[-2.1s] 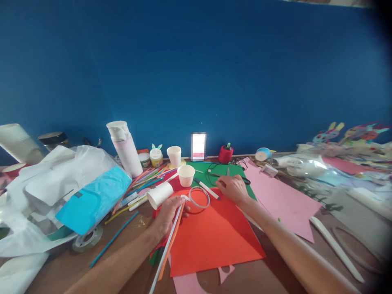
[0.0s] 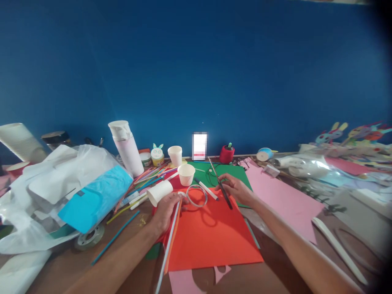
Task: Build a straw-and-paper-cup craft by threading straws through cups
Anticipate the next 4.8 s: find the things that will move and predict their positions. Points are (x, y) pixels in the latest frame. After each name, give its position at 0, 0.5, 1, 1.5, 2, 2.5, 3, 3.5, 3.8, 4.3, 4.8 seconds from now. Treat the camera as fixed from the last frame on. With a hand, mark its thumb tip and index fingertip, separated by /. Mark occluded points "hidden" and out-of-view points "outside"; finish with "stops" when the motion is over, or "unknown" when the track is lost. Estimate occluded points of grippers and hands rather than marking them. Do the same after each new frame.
bundle of white, orange and red straws: (174, 225) (173, 225) (173, 225) (173, 224) (172, 223) (173, 223) (185, 225) (188, 226) (189, 223) (196, 224) (196, 225)
black-handled scissors: (220, 185) (214, 218) (206, 225) (212, 224) (224, 237) (215, 225) (227, 236) (225, 227) (231, 215) (212, 213) (205, 215)
right hand: (221, 184)/(218, 182) (214, 199)/(205, 198) (225, 220)/(205, 211) (226, 221)/(214, 218) (231, 223)/(212, 217) (237, 227)/(217, 217) (244, 231)/(223, 214) (246, 226)/(225, 214) (248, 222)/(229, 212) (223, 214)/(216, 223) (211, 220)/(208, 225)

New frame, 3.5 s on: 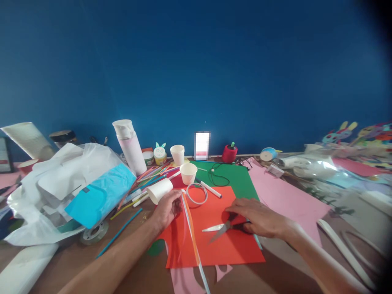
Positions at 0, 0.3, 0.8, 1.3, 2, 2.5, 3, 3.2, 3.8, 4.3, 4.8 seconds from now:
bundle of white, orange and red straws: (190, 224) (191, 221) (198, 222) (197, 223) (201, 226) (202, 226) (201, 228) (200, 227) (199, 226) (198, 225) (191, 225)
black-handled scissors: (227, 226) (233, 214) (213, 211) (206, 213) (202, 211) (202, 212) (202, 212) (202, 210) (204, 209) (232, 183) (237, 184)
left hand: (183, 193)/(181, 194) (183, 193)/(181, 194) (182, 194)/(182, 194) (184, 195)/(184, 197) (190, 196)/(191, 199) (189, 197)/(192, 200) (189, 198)/(190, 200) (189, 197)/(190, 200) (188, 198)/(190, 199) (185, 195)/(186, 196) (184, 195)/(187, 194)
right hand: (249, 226)/(227, 213) (250, 222)/(231, 211) (225, 213)/(218, 222) (212, 218)/(209, 223) (205, 216)/(201, 218) (203, 218)/(200, 217) (203, 218)/(201, 217) (204, 217)/(201, 216) (208, 211)/(206, 217) (234, 191)/(236, 183) (239, 189)/(244, 186)

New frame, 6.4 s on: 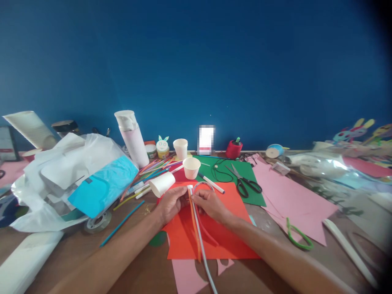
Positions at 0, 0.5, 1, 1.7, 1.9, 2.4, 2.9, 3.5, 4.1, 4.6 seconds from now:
bundle of white, orange and red straws: (196, 219) (196, 220) (196, 220) (194, 220) (194, 219) (193, 218) (193, 218) (192, 217) (194, 218) (207, 189)
right hand: (192, 196)/(198, 204) (191, 198)/(199, 206) (192, 198)/(198, 206) (192, 195)/(199, 207) (193, 195)/(198, 205) (190, 200)/(195, 205) (190, 200)/(195, 206) (194, 194)/(196, 202) (196, 203)/(185, 198) (200, 195)/(193, 194)

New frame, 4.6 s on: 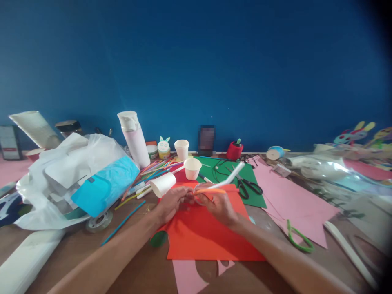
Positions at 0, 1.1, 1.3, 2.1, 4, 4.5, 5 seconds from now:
bundle of white, orange and red straws: (208, 189) (198, 185) (196, 187) (194, 187) (197, 187) stops
left hand: (188, 189)/(193, 191) (194, 198)/(194, 197) (191, 194)/(191, 194) (187, 188)/(187, 192) (182, 187)/(188, 180) (181, 186)/(184, 182) (186, 196)/(191, 185)

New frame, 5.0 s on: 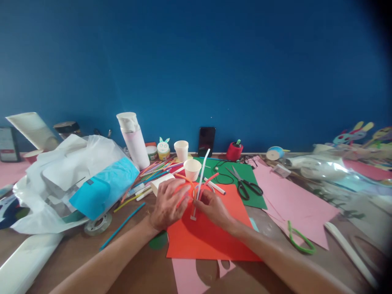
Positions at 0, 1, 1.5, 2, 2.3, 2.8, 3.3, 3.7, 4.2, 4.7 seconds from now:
bundle of white, orange and red straws: (198, 189) (193, 196) (193, 196) (196, 192) (193, 194) stops
left hand: (186, 198)/(191, 187) (193, 199)/(192, 206) (191, 196)/(188, 208) (190, 195)/(194, 201) (193, 198)/(194, 204) (193, 197)/(192, 205) (194, 199)/(193, 206) (188, 194)/(188, 205) (191, 194)/(187, 207) (192, 199)/(192, 205)
right hand: (194, 200)/(194, 202) (192, 208)/(190, 212) (191, 208)/(190, 212) (193, 201)/(193, 206) (191, 204)/(190, 210) (192, 205)/(195, 213) (191, 205)/(197, 214) (191, 205)/(191, 212) stops

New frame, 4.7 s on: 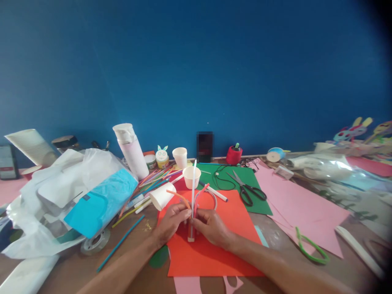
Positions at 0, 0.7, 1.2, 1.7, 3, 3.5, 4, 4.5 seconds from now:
left hand: (192, 210)/(192, 217) (193, 211)/(193, 216) (190, 212)/(195, 215) (187, 215)/(195, 210) (185, 212)/(195, 205) (175, 197)/(182, 196) (171, 196)/(172, 183) (169, 194)/(174, 184)

